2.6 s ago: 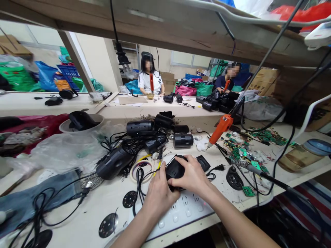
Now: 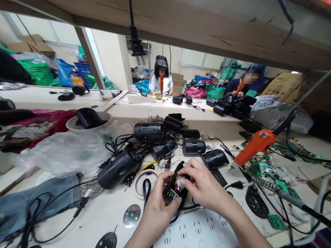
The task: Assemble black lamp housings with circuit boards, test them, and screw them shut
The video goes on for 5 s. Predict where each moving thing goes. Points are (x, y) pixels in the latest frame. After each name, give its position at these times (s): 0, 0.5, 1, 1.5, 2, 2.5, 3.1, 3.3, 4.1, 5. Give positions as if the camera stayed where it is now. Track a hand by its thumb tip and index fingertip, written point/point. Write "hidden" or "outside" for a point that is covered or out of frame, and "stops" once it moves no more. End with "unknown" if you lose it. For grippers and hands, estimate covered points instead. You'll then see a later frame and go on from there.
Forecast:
black lamp body with circuit board: (176, 188) (174, 186) (169, 186) (168, 185) (167, 190) (170, 192) (168, 190) (168, 191) (172, 186) (174, 185)
left hand: (176, 197)/(173, 174) (177, 196)/(172, 168) (173, 194)/(168, 166) (164, 180)/(163, 167) (168, 182)/(166, 169) (169, 186)/(168, 173) (168, 185)/(162, 166) (165, 181)/(163, 169) (168, 183)/(166, 170) (171, 187)/(165, 170)
right hand: (184, 179)/(177, 176) (186, 179)/(182, 184) (185, 189)/(170, 183) (192, 176)/(184, 174) (180, 183)/(179, 185) (179, 183)/(181, 187) (182, 187)/(173, 186) (183, 191)/(172, 191) (179, 193)/(179, 173) (180, 184)/(177, 172)

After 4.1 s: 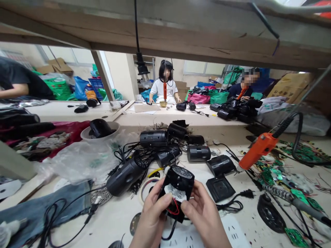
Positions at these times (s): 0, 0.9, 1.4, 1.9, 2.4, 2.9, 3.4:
black lamp body with circuit board: (177, 193) (178, 191) (176, 192) (162, 186) (159, 185) (153, 182) (82, 228)
black power cord with plug: outside outside outside outside outside outside (140, 222)
left hand: (172, 189)/(171, 176) (175, 193)/(170, 177) (172, 192)/(168, 177) (159, 180)/(159, 174) (154, 180)/(157, 172) (146, 176)/(151, 173) (83, 223)/(84, 211)
right hand: (183, 200)/(183, 180) (184, 191)/(181, 179) (183, 185)/(179, 179) (185, 202)/(182, 208) (179, 210)/(176, 218) (183, 214)/(181, 223) (173, 189)/(162, 195)

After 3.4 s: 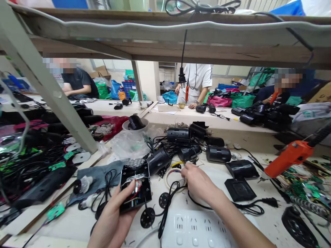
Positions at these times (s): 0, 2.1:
black lamp body with circuit board: (135, 186) outside
left hand: (135, 183)/(135, 176) outside

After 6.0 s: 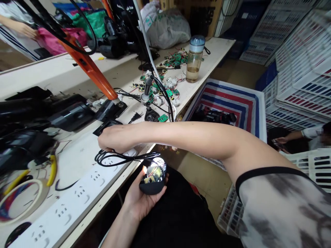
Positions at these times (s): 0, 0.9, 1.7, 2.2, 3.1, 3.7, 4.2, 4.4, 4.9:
black lamp body with circuit board: (154, 175) (53, 225) (41, 177) (49, 178) (33, 182) (28, 184) (28, 185) (28, 185) (32, 184)
black power cord with plug: (118, 158) (115, 164) (117, 159) (112, 159) (50, 180) stops
left hand: (148, 170)/(162, 171) (24, 212)/(65, 202) (9, 178)/(34, 168) (21, 181)/(40, 167) outside/(17, 173) outside/(8, 176) outside/(5, 177) outside/(11, 178) outside/(12, 176)
right hand: (120, 146)/(116, 152) (120, 148)/(116, 157) (128, 148)/(121, 156) (124, 151)/(118, 156) (41, 219)/(58, 189) (43, 187)/(30, 185) (51, 184)/(47, 188) (45, 185)/(47, 194) (54, 187)/(52, 198)

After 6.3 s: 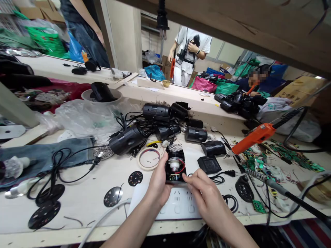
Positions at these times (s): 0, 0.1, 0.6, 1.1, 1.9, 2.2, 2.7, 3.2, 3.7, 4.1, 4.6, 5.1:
left hand: (168, 152)/(173, 152) (168, 152)/(174, 153) (170, 151)/(176, 154) (168, 150)/(172, 150) (167, 152)/(172, 152) (168, 152)/(175, 152) (171, 153)/(177, 154) (172, 155)/(178, 155) (173, 156)/(178, 153) (173, 157)/(179, 156) stops
right hand: (191, 183)/(180, 178) (190, 184)/(179, 180) (189, 182)/(184, 176) (189, 181)/(183, 177) (188, 184)/(179, 184) (188, 187)/(179, 177) (197, 181)/(189, 179) (199, 178)/(191, 170) (218, 156)/(213, 153) (204, 148)/(219, 139) (207, 146)/(212, 148) (209, 144)/(220, 139)

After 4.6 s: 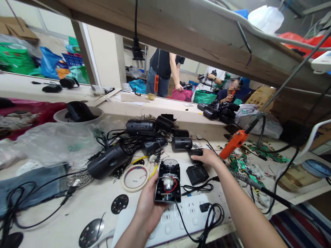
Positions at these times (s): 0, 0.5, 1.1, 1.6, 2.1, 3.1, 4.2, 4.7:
black lamp body with circuit board: (168, 182) (168, 182) (165, 186) (165, 185) (166, 185) (167, 187) (195, 210) (205, 222)
curved black lamp housing cover: (197, 154) (200, 152) (174, 169) (171, 173) (170, 176) (171, 180) (196, 218) (203, 227)
left hand: (161, 172)/(167, 171) (160, 170)/(167, 170) (159, 169)/(169, 170) (157, 169)/(170, 170) (158, 171)/(169, 171) (154, 168)/(170, 169) (198, 233)/(182, 183) outside/(188, 193)
right hand: (194, 155)/(199, 156) (195, 152)/(205, 147) (179, 188)/(176, 154) (176, 195)/(171, 159) (175, 197)/(168, 161) (176, 204)/(167, 165) outside/(197, 182) outside/(210, 190)

